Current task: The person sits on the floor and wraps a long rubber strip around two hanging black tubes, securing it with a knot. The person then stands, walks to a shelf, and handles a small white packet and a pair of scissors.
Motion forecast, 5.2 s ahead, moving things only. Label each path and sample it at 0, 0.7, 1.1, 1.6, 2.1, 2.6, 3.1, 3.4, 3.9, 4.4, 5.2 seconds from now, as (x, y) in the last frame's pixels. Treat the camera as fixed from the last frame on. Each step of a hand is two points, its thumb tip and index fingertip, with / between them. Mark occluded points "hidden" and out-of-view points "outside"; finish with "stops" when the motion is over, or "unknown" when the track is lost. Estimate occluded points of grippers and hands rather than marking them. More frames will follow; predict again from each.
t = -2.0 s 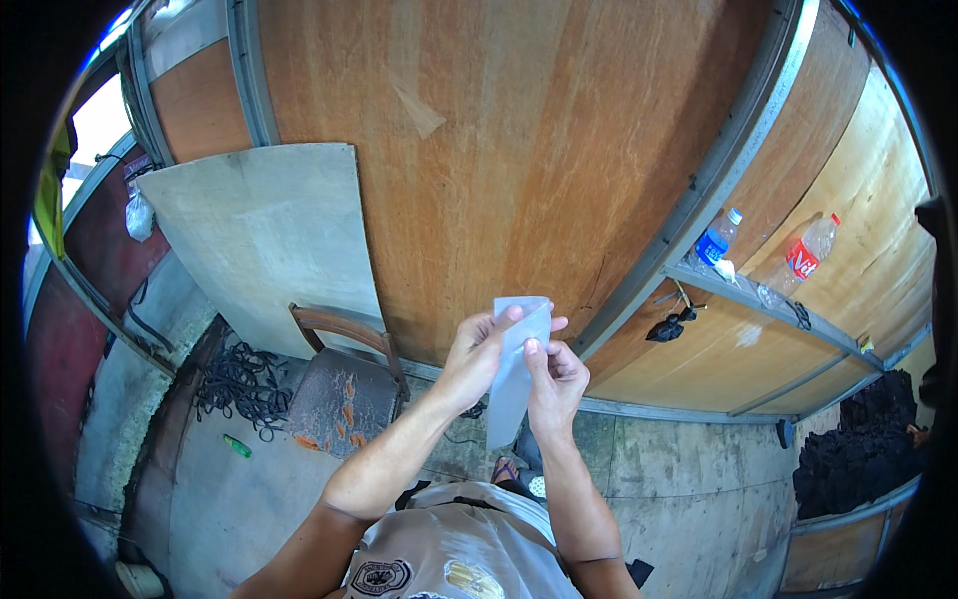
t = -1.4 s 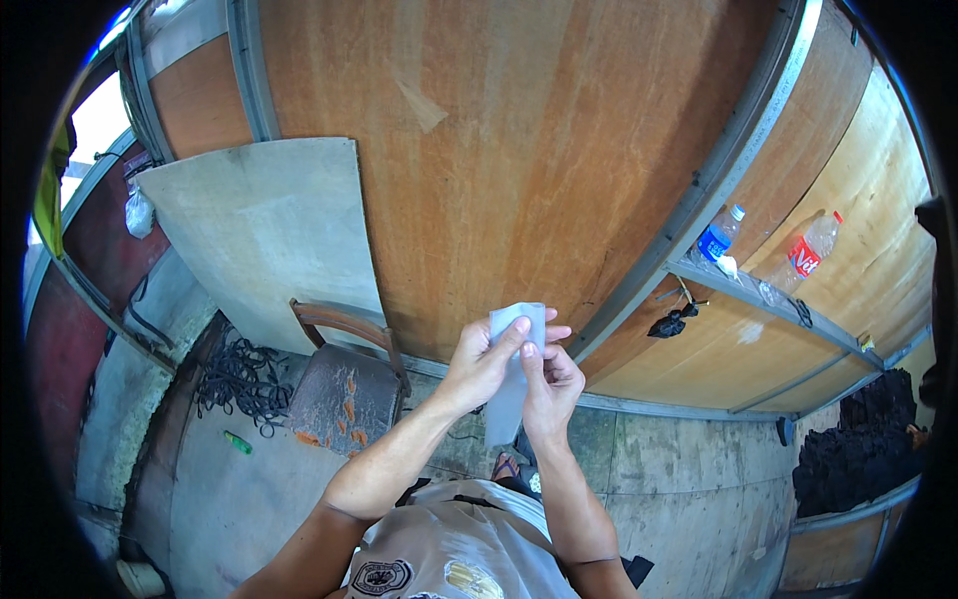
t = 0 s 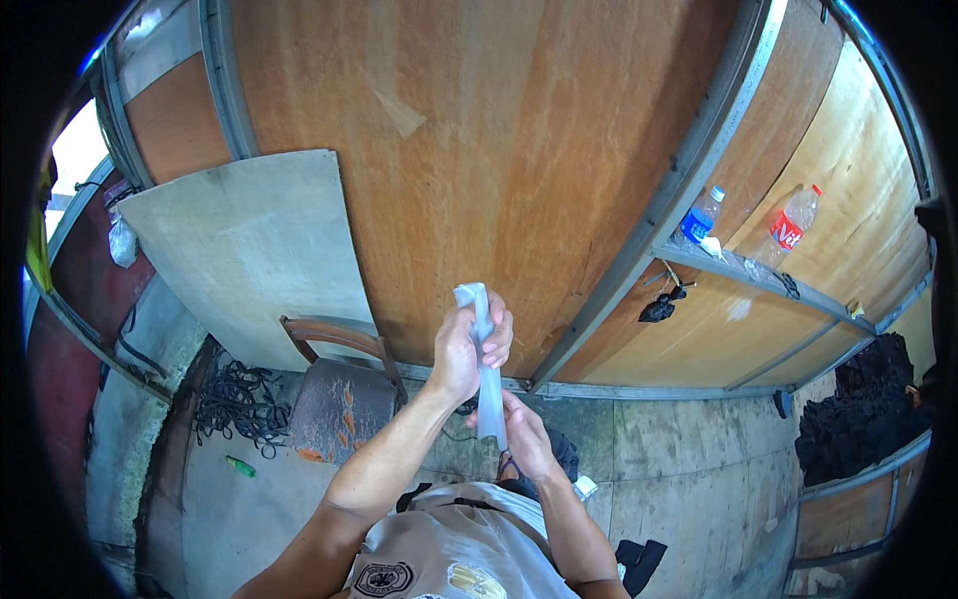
folded white plastic packet: (486, 368) (494, 377) (561, 403) (631, 425) (707, 374) (691, 352) (687, 344) (667, 349) (630, 356) (616, 357) (626, 351)
black scissors: (783, 280) (783, 280) (783, 280) (783, 280) (783, 280) (783, 280) (786, 286) (797, 324) (692, 386) (654, 395) (658, 390)
left hand: (479, 305)/(493, 320) (506, 314)/(523, 326) (565, 412)/(565, 428) (635, 426)/(619, 442) (712, 373)/(704, 391) (707, 333)/(705, 354) (704, 318)/(703, 341) (687, 318)/(688, 340) (655, 335)/(655, 357) (627, 350)/(628, 373) (637, 348)/(637, 371)
right hand: (517, 407)/(485, 387) (486, 424)/(474, 429) (562, 417)/(564, 390) (639, 413)/(636, 409) (715, 369)/(713, 367) (794, 293)/(791, 279) (795, 294)/(790, 285) (802, 343)/(802, 339) (700, 401)/(670, 403) (647, 410)/(635, 406) (650, 412)/(645, 404)

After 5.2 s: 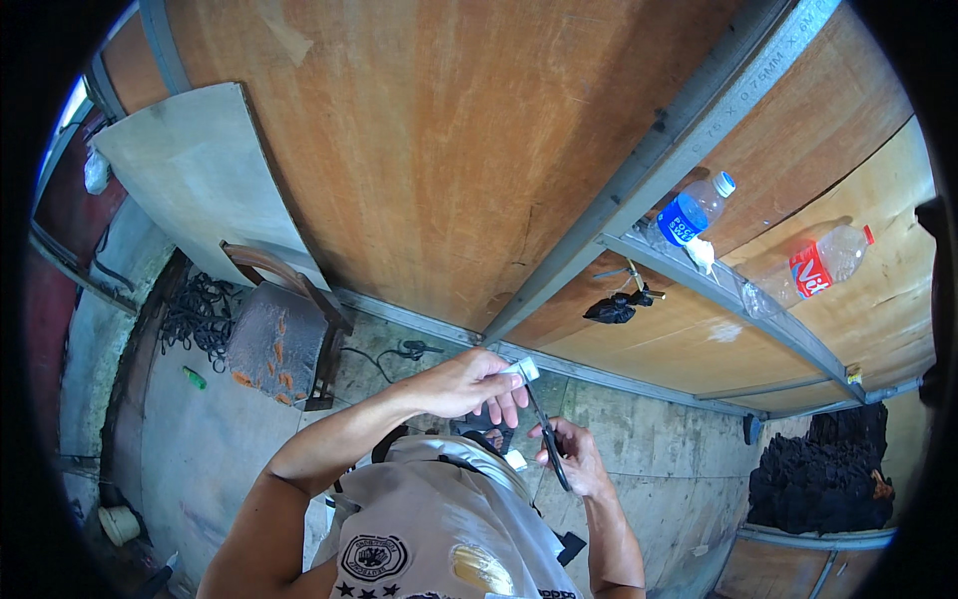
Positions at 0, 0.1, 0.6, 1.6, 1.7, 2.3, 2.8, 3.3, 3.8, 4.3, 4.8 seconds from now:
folded white plastic packet: (509, 374) (512, 371) (515, 376) (516, 394) (522, 396) (423, 385) (459, 387) (526, 369) (560, 349) (525, 374) (469, 448)
black scissors: (546, 434) (549, 434) (548, 436) (547, 434) (547, 435) (639, 434) (791, 336) (778, 321) (786, 325) stops
left hand: (521, 378)/(519, 404) (523, 376)/(520, 403) (526, 385)/(518, 413) (536, 403)/(519, 427) (538, 404)/(519, 428) (468, 361)/(467, 383) (487, 347)/(489, 368) (532, 311)/(536, 329) (549, 277)/(552, 282) (540, 308)/(540, 322) (497, 412)/(508, 425)
right hand: (526, 457)/(534, 439) (528, 456)/(535, 439) (527, 456)/(531, 441) (528, 455)/(532, 440) (527, 456)/(532, 443) (632, 438)/(643, 425) (792, 357)/(801, 338) (788, 334)/(784, 316) (780, 344)/(777, 332) (525, 399)/(518, 395) (454, 478)/(441, 475)

